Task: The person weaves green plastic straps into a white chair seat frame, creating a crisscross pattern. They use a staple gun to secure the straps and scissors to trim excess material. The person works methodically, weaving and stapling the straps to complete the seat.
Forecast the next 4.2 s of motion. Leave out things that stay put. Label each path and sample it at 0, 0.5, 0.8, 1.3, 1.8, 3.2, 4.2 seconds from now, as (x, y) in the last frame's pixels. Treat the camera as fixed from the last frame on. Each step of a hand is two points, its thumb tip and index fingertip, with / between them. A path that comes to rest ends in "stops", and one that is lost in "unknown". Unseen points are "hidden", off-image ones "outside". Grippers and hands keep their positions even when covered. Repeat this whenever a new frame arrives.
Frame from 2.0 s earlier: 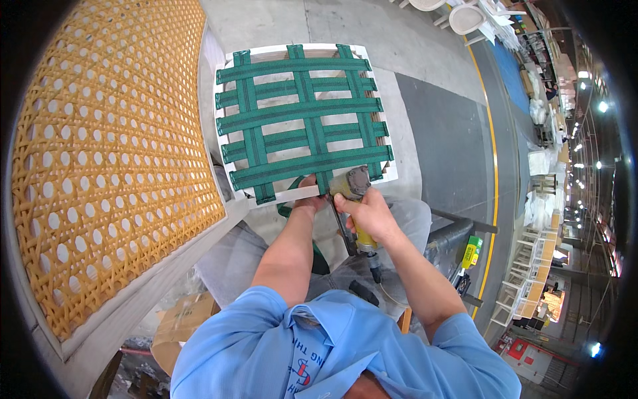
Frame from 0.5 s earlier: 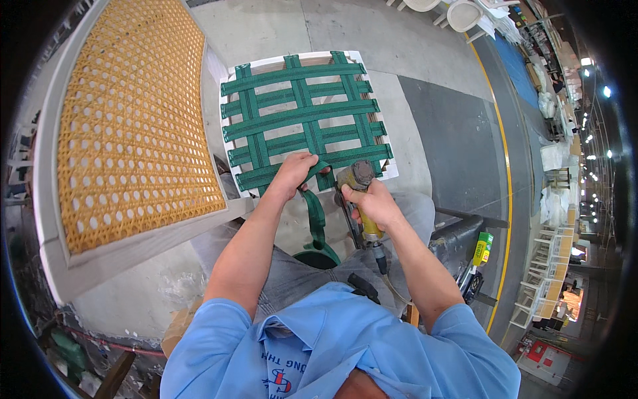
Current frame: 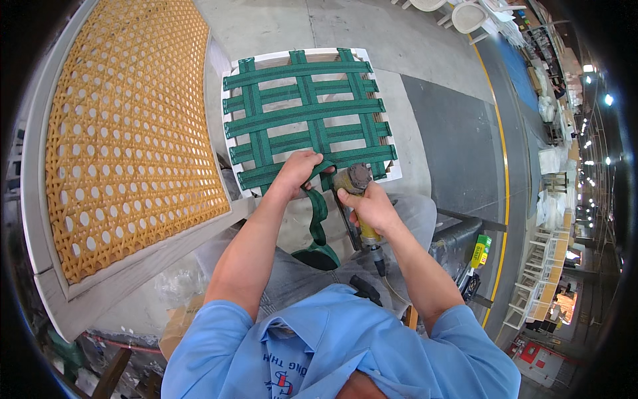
yellow pneumatic staple gun: (360, 203) (395, 211) (498, 268) (460, 271) (459, 259) stops
red and white handled scissors: hidden hidden (461, 310) (449, 302) (440, 296) (360, 192) (487, 273)
long green webbing strap: (315, 195) (316, 196) (307, 201) (304, 190) (301, 200) (310, 194) (304, 191)
left hand: (322, 154)/(326, 161) (323, 157)/(327, 166) (317, 191)/(314, 177) (303, 199)/(301, 174) (311, 191)/(304, 182) (310, 170)/(317, 171) (301, 191)/(303, 180)
right hand: (338, 191)/(345, 195) (374, 192)/(373, 191) (486, 242)/(480, 241) (454, 250)/(444, 254) (432, 304)/(440, 301) (352, 197)/(347, 177) (466, 267)/(479, 262)

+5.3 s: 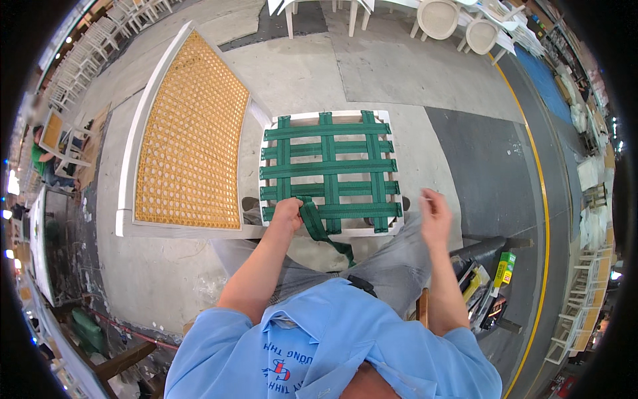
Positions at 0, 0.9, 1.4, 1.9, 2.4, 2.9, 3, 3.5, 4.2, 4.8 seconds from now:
long green webbing strap: (312, 219) (314, 210) (307, 171) (305, 155) (303, 154) (302, 151) (303, 151) (304, 142) stops
left hand: (301, 200)/(305, 197) (308, 203)/(311, 195) (302, 189)/(306, 185) (291, 149)/(296, 143) (291, 146)/(297, 143) (319, 223)/(320, 226) (312, 212)/(315, 213) (298, 138)/(295, 128) (297, 127)/(300, 130) (304, 135)/(301, 129)
right hand: (422, 199)/(424, 190) (311, 185)/(314, 181) (308, 156)/(309, 150) (311, 157)/(312, 153) (305, 146)/(309, 149) (313, 124)/(314, 130) (310, 124)/(313, 131) (309, 125)/(310, 137) (306, 128)/(306, 121) (311, 129)/(313, 126)

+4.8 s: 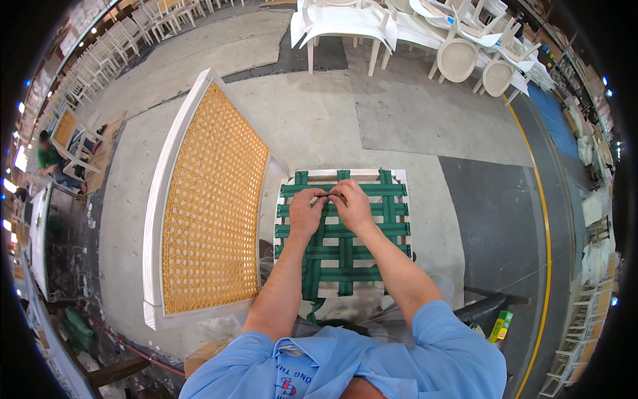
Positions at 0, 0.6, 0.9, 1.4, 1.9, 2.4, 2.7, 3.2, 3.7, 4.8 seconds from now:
yellow pneumatic staple gun: hidden hidden hidden hidden (462, 346) (483, 317) (404, 220) (327, 184) (321, 183) (322, 185)
long green webbing strap: (323, 209) (322, 189) (321, 183) (318, 235) (314, 241) (318, 238) (323, 231) (328, 186) stops
left hand: (324, 199)/(321, 192) (317, 197)/(313, 190) (324, 187)/(321, 174) (326, 191)/(322, 176) (326, 188)/(322, 172) (328, 189)/(323, 175) (328, 189)/(325, 173) (327, 189)/(326, 173) (324, 187)/(322, 173) (321, 192)/(321, 179)
right hand: (332, 196)/(334, 192) (324, 172)/(325, 173) (325, 173)/(326, 172) (441, 215)/(438, 213) (465, 343)/(466, 344) (478, 314)/(489, 303) (413, 201)/(412, 201) (326, 162)/(330, 170) (321, 164)/(327, 172) (323, 168)/(329, 176)

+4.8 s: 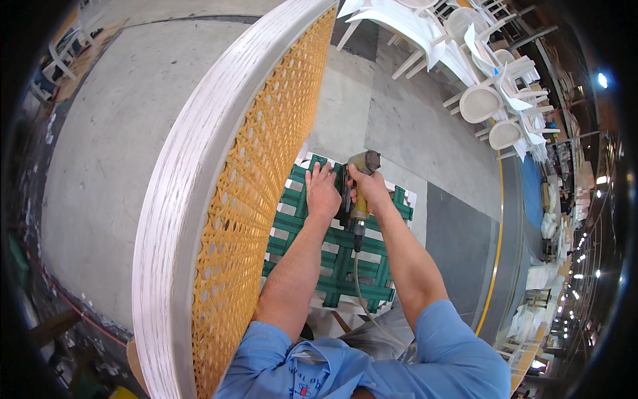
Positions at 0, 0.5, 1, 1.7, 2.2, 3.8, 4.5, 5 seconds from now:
yellow pneumatic staple gun: (360, 192) (413, 232) (449, 379) (412, 370) (407, 381) stops
long green webbing strap: (338, 180) (338, 189) (282, 262) (290, 263) (295, 271) (298, 273) (296, 276) (282, 290)
left hand: (331, 186)/(334, 172) (327, 208)/(327, 197) (283, 270)/(272, 275) (294, 275)/(287, 272) (298, 280)/(295, 280) (301, 283)/(309, 295) (298, 288)/(305, 297) (286, 289)/(291, 294)
right hand: (349, 164)/(350, 175) (416, 202)/(408, 208) (461, 363)/(455, 360) (427, 360)/(424, 364) (430, 332)/(430, 327) (300, 288)/(299, 287) (309, 263)/(299, 265) (308, 265)/(296, 266)

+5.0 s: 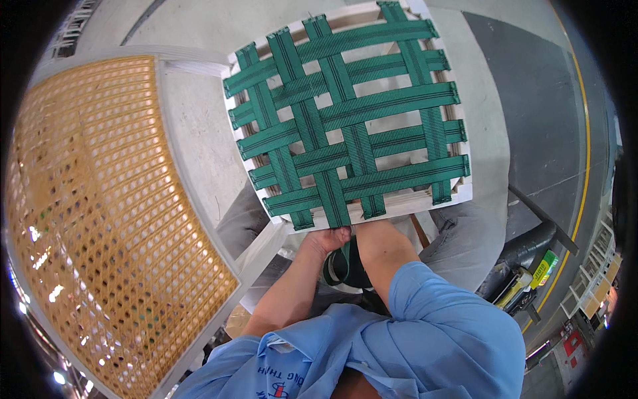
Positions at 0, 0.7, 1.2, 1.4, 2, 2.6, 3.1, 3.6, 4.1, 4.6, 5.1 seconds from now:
yellow pneumatic staple gun: (512, 291) (512, 291) (512, 291) (512, 291) (506, 290) (488, 313) (380, 245) (375, 246) (393, 262) (424, 269) (385, 239)
long green webbing strap: (335, 207) (329, 229) (337, 205) (337, 202) (333, 185) (349, 176) (353, 174) (352, 170) (358, 162) (353, 229) (330, 212)
left hand: (336, 206)/(344, 210) (325, 203)/(333, 204) (329, 189)/(337, 188) (325, 174)/(333, 172) (331, 162)/(340, 153) (331, 159)/(339, 151) (332, 154)/(344, 148) (333, 159)/(342, 146) (341, 166)/(351, 163) (344, 242)/(351, 226) (319, 188)/(332, 183)
right hand: (357, 162)/(341, 170) (361, 172)/(345, 180) (364, 181)/(353, 196) (367, 212)/(373, 227) (501, 286)/(509, 284) (491, 297)/(491, 282) (353, 236)/(370, 224) (345, 241)/(363, 227) (366, 257)/(377, 244) (407, 265)/(410, 253) (356, 235)/(366, 223)

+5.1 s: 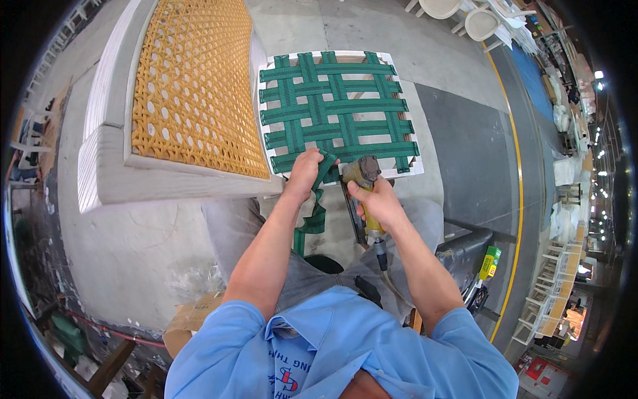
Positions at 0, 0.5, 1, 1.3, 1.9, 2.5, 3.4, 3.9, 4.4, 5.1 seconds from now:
yellow pneumatic staple gun: (366, 198) (357, 196) (372, 200) (503, 255) (468, 279) (466, 273) stops
red and white handled scissors: (460, 309) (460, 309) (460, 309) (460, 309) (460, 309) (455, 313) (384, 179) (372, 176) (489, 284) (468, 302)
long green webbing strap: (323, 178) (324, 174) (324, 172) (310, 189) (305, 191) (317, 195) (316, 184) (316, 184) (346, 177) (329, 207)
left hand: (320, 154)/(329, 155) (321, 152)/(330, 153) (320, 152)/(329, 152) (318, 170)/(316, 162) (310, 184)/(310, 173) (318, 176)/(324, 174) (313, 161)/(318, 167) (314, 161)/(320, 165) (345, 176)/(339, 168) (332, 199)/(328, 196)
right hand: (349, 184)/(353, 183) (340, 185)/(348, 183) (363, 183)/(365, 181) (495, 230)/(488, 229) (466, 262)/(457, 266) (442, 314)/(449, 312) (372, 192)/(366, 173) (360, 186)/(351, 172) (462, 277)/(475, 275) (468, 281)/(478, 275)

